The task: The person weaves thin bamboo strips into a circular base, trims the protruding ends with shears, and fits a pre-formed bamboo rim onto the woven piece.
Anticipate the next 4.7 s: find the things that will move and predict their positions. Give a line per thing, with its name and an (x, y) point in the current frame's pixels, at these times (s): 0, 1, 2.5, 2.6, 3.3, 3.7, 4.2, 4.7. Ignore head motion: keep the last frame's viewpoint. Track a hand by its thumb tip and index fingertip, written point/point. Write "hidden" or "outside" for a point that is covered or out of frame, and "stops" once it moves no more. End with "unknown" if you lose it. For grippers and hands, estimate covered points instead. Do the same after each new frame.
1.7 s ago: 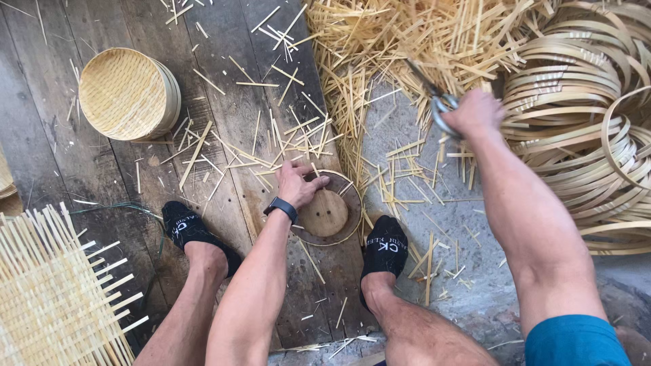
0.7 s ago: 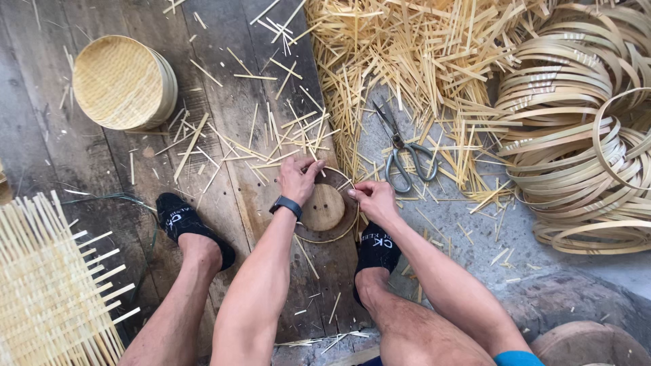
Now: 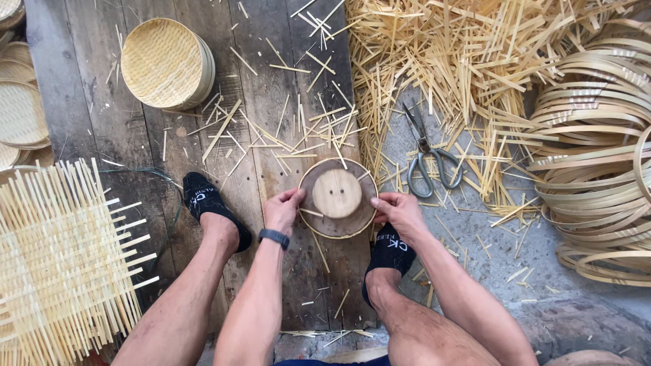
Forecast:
round wooden mold with knob: (337, 197) (343, 186) (433, 180) (430, 177) (431, 176) (335, 179) (330, 182) (317, 182)
round woven bamboo tray: (337, 199) (327, 185) (202, 80) (167, 66) (157, 66) (157, 60) stops
woven bamboo mat: (53, 254) (53, 254) (53, 254) (53, 254) (53, 254) (53, 254) (37, 278) (125, 158)
left hand: (303, 192)/(301, 190) (308, 192)/(312, 172) (216, 127)/(228, 117) (195, 107)/(203, 102) (209, 118)/(191, 89) (310, 165)/(305, 149) (144, 246)/(81, 231) (181, 235)/(161, 183)
right hand: (373, 201)/(373, 199) (337, 198)/(355, 165) (423, 190)/(458, 155) (424, 190)/(458, 155) (428, 182)/(457, 148) (360, 182)/(359, 183) (363, 206)/(360, 206) (385, 187)/(364, 190)

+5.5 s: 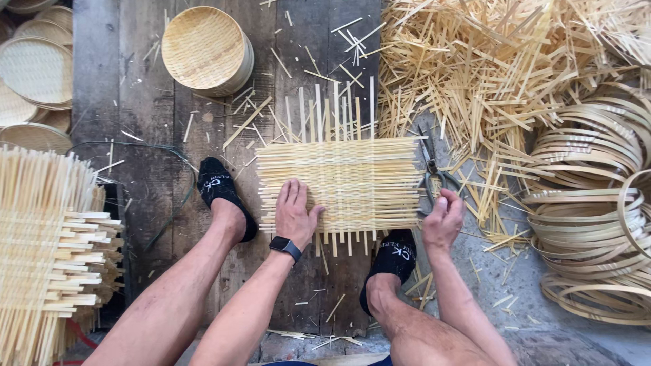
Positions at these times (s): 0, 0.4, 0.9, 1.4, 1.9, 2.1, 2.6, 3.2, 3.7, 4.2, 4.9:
woven bamboo mat: (338, 183) (337, 178) (340, 179) (335, 179) (340, 171) (343, 164) (349, 183) stops
bamboo rim hoop: (643, 213) (643, 213) (643, 213) (643, 213) (643, 213) (643, 213) (528, 186) (411, 225) (402, 262) (380, 181) (377, 196)
left hand: (323, 208)/(301, 182) (323, 206)/(303, 181) (323, 205)/(302, 183) (331, 224)/(337, 187) (332, 220)/(343, 180) (334, 212)/(346, 174) (391, 186)/(373, 143) (384, 191)/(382, 203) (359, 167)/(367, 218) (310, 153)/(327, 169) (344, 160)/(330, 179)
right hand: (443, 196)/(444, 189) (358, 206)/(377, 180) (361, 207)/(378, 183) (357, 206)/(373, 184) (458, 192)/(474, 180) (592, 206)/(618, 206) (605, 249)/(587, 241) (409, 209)/(418, 195) (384, 225)/(380, 214) (463, 169)/(433, 180) (413, 165)/(434, 187)

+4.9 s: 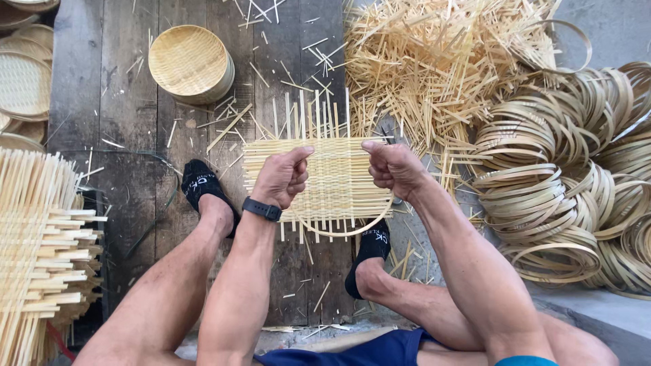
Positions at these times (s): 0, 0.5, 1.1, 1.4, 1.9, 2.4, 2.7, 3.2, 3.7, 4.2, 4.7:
bamboo rim hoop: (341, 191) (325, 165) (320, 159) (314, 178) (310, 184) (308, 182) (310, 183) (311, 187) (312, 187) stops
left hand: (309, 148)/(298, 165) (265, 146)/(283, 156) (260, 147)/(277, 153) (276, 171)/(271, 171) (276, 184)/(272, 177) (275, 186)/(270, 178) (274, 188)/(269, 181) (273, 181)/(270, 180) (279, 172)/(273, 170) (314, 142)/(312, 141) (312, 141)/(310, 140)
right hand: (367, 147)/(386, 165) (380, 134)/(361, 146) (363, 153)/(359, 147) (349, 171)/(353, 165) (347, 174)/(348, 170) (345, 173)/(348, 169) (346, 173)/(349, 170) (345, 176)/(349, 172) (335, 170)/(344, 176) (308, 217)/(311, 225) (311, 215)/(314, 222)

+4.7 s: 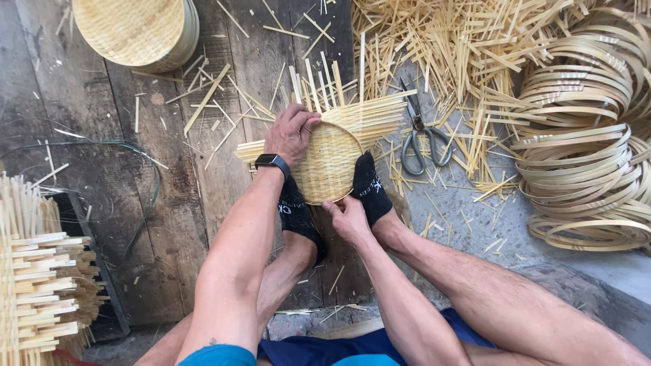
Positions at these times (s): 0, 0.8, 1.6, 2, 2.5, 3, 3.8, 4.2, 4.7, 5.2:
metal shears: (419, 127) (419, 127) (419, 127) (419, 127) (419, 127) (419, 127) (418, 137) (415, 145) (429, 165) (399, 159)
woven bamboo mat: (324, 161) (319, 155) (321, 160) (320, 162) (318, 165) (324, 168) (333, 173) (329, 160) (327, 152) (325, 156)
left hand: (320, 120)/(317, 116) (312, 116)/(310, 120) (315, 116)/(307, 126) (313, 116)/(299, 110) (280, 144)/(278, 147) (288, 145)/(285, 151) (309, 213)/(323, 200) (352, 167)/(319, 130) (342, 168)/(335, 130) (345, 163)/(318, 134)
right hand: (323, 201)/(327, 206) (321, 117)/(320, 112) (337, 117)/(345, 126) (323, 114)/(329, 114) (283, 134)/(299, 131) (303, 107)/(317, 128) (420, 171)/(433, 156) (415, 176)/(423, 162) (411, 181)/(417, 186) (383, 174)/(387, 187)

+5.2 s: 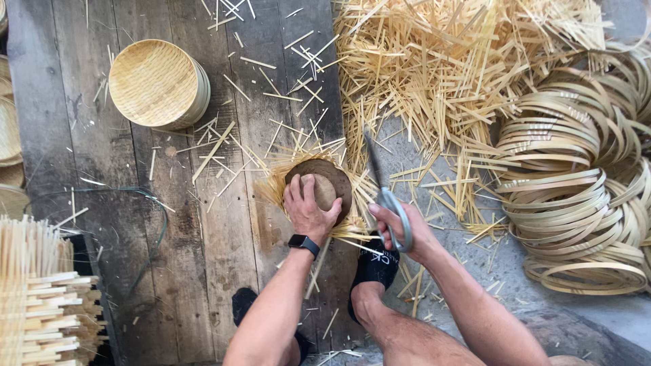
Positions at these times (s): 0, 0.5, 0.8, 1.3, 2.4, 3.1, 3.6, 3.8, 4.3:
metal shears: (384, 195) (377, 188) (385, 185) (380, 182) (371, 185) (382, 184) (385, 179) (375, 178) (369, 183)
left hand: (339, 199)/(313, 172) (347, 208)/(336, 173) (343, 210)/(337, 175) (333, 219)/(343, 186) (345, 211)/(334, 171) (338, 221)/(338, 182) (351, 213)/(333, 176) (348, 221)/(343, 183) (341, 223)/(347, 187)
right hand: (372, 209)/(377, 221) (379, 211)/(404, 196) (391, 197)/(410, 189) (386, 194)/(405, 177) (376, 198)/(393, 174) (401, 195)/(411, 188) (404, 186)/(406, 180) (397, 181)/(396, 174) (383, 192)/(395, 168)

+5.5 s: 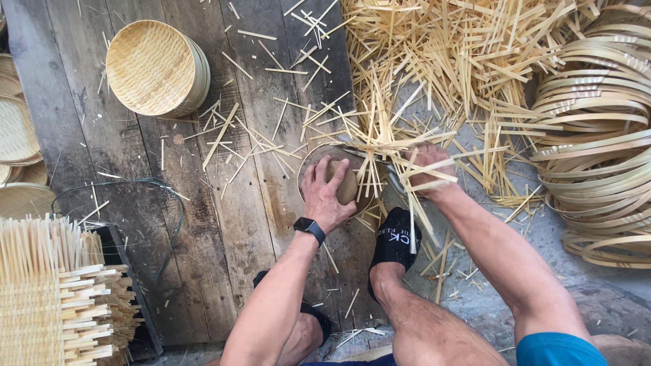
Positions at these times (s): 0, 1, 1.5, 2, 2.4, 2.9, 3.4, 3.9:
metal shears: (387, 168) (438, 148) (423, 163) stops
round wooden mold with knob: (336, 180) (329, 186) (347, 188) (345, 187) (344, 188) (340, 192) (339, 188) (355, 187)
woven bamboo mat: (336, 180) (329, 184) (347, 185) (345, 185) (344, 186) (340, 191) (336, 186) (349, 177)
bamboo rim hoop: (336, 180) (329, 184) (347, 185) (345, 185) (344, 186) (340, 191) (336, 186) (349, 177)
left hand: (351, 205)/(347, 160) (326, 178)/(301, 169) (349, 156)/(342, 142) (320, 156)/(307, 144) (314, 182)/(302, 178) (327, 211)/(330, 204) (321, 205)/(315, 195) (340, 179)/(338, 170)
right hand: (409, 159)/(412, 156) (424, 170)/(443, 177) (373, 172)/(378, 165) (373, 184)/(378, 182) (375, 191)/(375, 194) (370, 204)/(369, 212) (370, 194)/(373, 195) (341, 203)/(365, 186)

